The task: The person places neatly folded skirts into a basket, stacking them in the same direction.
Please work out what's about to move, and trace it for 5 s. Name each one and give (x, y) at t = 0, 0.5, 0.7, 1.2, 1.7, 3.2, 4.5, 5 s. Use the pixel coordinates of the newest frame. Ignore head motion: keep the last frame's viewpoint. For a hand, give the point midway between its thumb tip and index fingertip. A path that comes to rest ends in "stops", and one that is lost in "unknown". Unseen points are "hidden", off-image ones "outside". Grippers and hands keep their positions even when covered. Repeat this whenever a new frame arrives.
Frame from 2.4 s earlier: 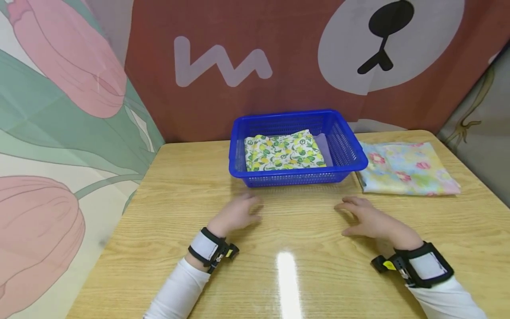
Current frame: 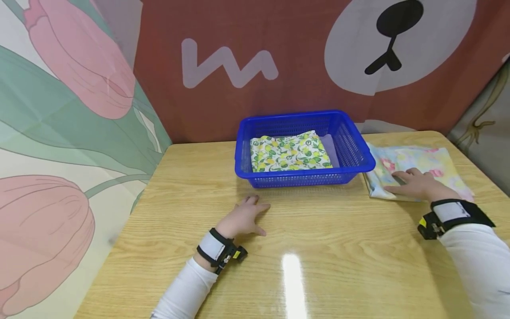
folded pastel floral skirt: (418, 172) (421, 183) (423, 189) (424, 204) (415, 218) (358, 226) (317, 223) (311, 222)
right hand: (394, 181) (398, 196) (397, 196) (397, 210) (386, 223) (330, 233) (288, 229) (281, 227)

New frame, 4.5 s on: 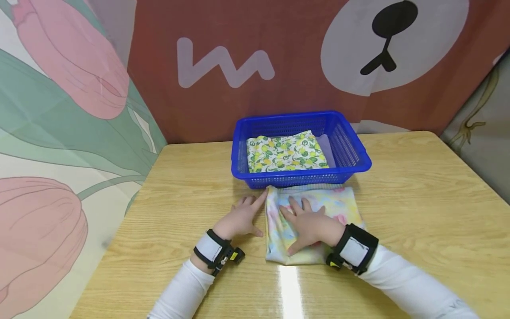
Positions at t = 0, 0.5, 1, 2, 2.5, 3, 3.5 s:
left hand: (268, 212) (269, 215) (268, 215) (260, 203) (274, 210) (279, 209) (287, 211)
right hand: (285, 229) (278, 228) (315, 220) (351, 205) unknown

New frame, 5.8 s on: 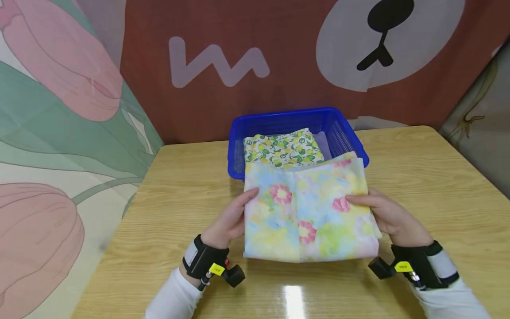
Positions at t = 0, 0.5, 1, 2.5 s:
folded pastel floral skirt: (308, 209) (298, 193) (293, 148) (286, 141)
left hand: (267, 187) (257, 187) (241, 148) (252, 139)

